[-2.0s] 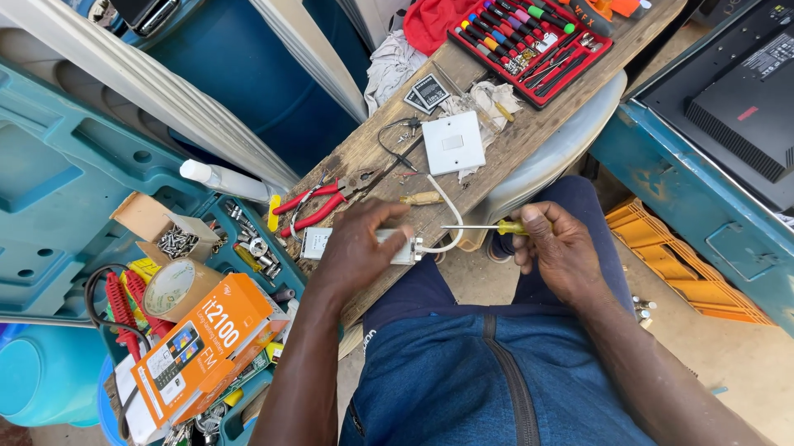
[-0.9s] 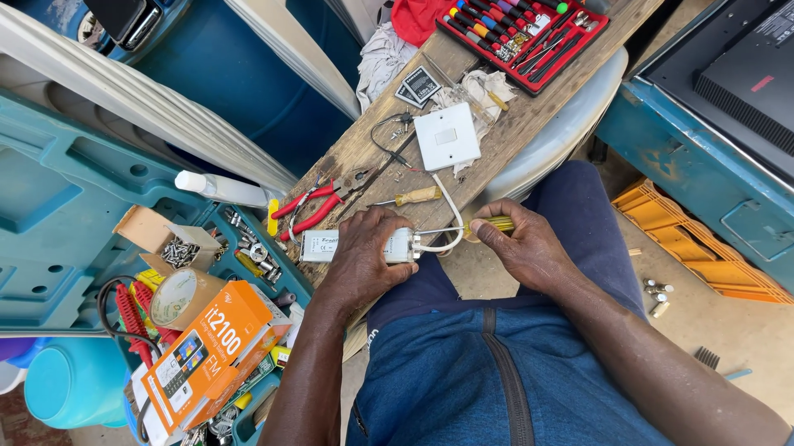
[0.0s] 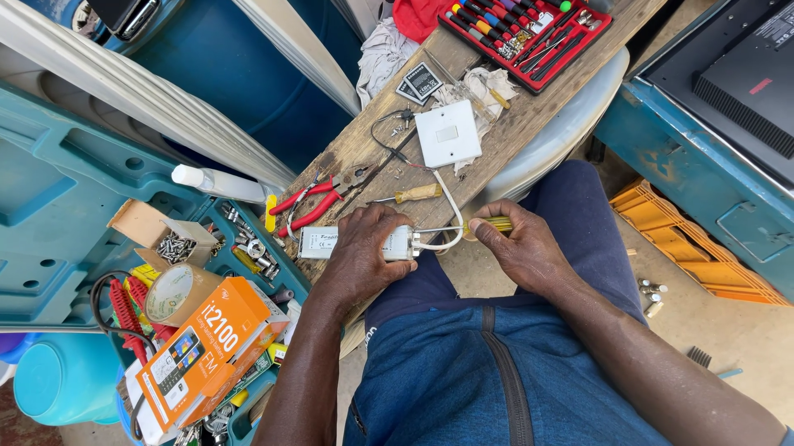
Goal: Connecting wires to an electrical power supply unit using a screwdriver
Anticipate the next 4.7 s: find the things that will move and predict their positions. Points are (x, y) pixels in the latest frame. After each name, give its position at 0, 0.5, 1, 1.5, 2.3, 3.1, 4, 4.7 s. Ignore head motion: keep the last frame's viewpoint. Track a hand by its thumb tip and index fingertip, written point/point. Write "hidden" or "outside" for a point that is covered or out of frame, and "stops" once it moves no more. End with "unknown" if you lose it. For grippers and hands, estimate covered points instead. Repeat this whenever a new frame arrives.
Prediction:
yellow-handled screwdriver: (463, 228) (463, 228) (460, 223) (462, 226) (462, 228) (461, 222) (460, 226) (464, 208)
right hand: (474, 223)/(476, 220) (484, 204)/(474, 229) (470, 225)/(457, 216) (472, 219)/(468, 209) (484, 206)/(479, 216) (476, 226)/(476, 195) (474, 231)/(467, 215) (476, 224)/(462, 201)

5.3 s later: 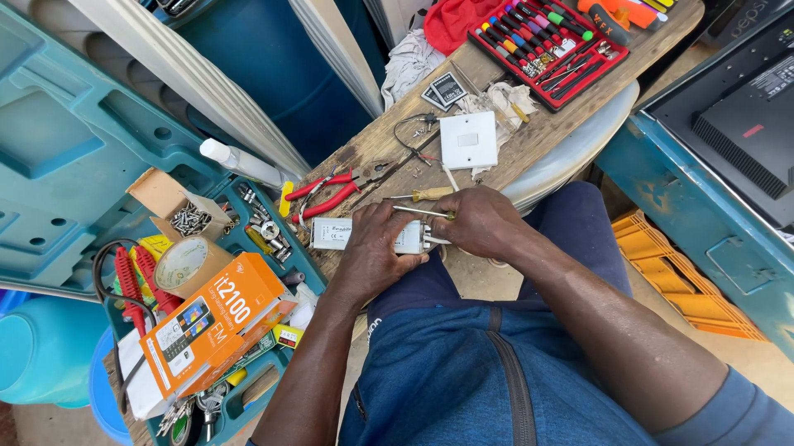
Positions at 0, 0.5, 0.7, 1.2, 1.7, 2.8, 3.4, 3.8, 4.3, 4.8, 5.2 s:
yellow-handled screwdriver: (444, 216) (437, 212) (436, 213) (434, 211) (446, 208) (478, 224) (476, 223) (476, 218) (480, 221) (432, 215) (422, 212)
right hand: (430, 222)/(431, 219) (426, 224)/(427, 220) (427, 228)/(427, 222) (428, 222)/(428, 220) (443, 238)/(439, 211) (481, 224)/(474, 214) (482, 224)/(475, 216) (489, 222)/(487, 197) (493, 233)/(481, 221) (433, 224)/(430, 216) (424, 222)/(430, 215)

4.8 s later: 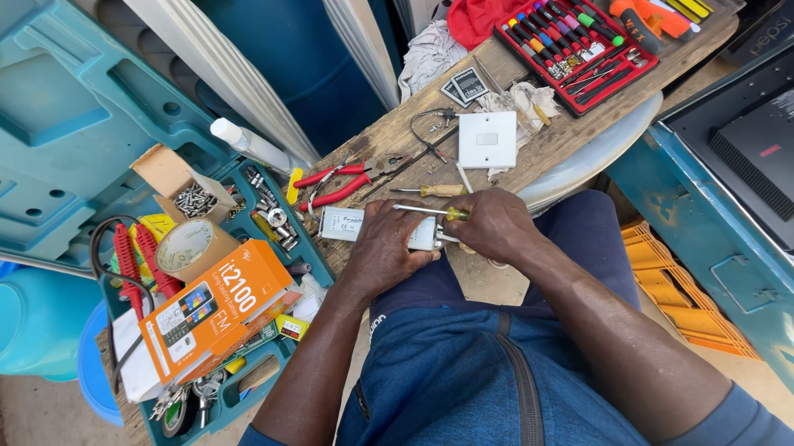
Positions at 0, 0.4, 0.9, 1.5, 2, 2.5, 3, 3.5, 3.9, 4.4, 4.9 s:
yellow-handled screwdriver: (445, 213) (436, 209) (437, 165) (480, 234) (484, 255) stops
right hand: (446, 222)/(443, 213) (437, 220)/(443, 212) (445, 175)/(446, 165) (494, 249)/(482, 245) (490, 256)/(479, 252) (494, 256)/(482, 252) (492, 235)/(510, 266) (485, 254)/(476, 243) (510, 229)/(489, 244) (501, 243)/(492, 235) (503, 256)/(498, 248)

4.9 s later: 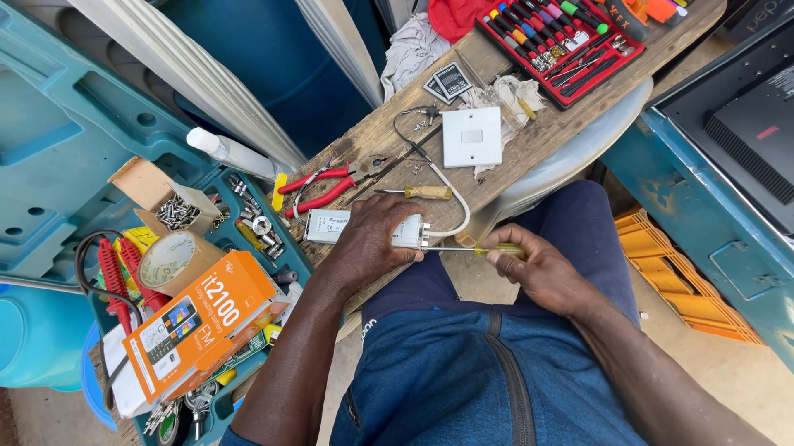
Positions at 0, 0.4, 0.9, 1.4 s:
left hand: (423, 258)/(424, 210) (422, 260)/(426, 205) (425, 258)/(429, 205) (426, 257)/(427, 242)
right hand: (491, 255)/(486, 247) (487, 247)/(486, 225) (484, 252)/(481, 233) (482, 248)/(482, 233)

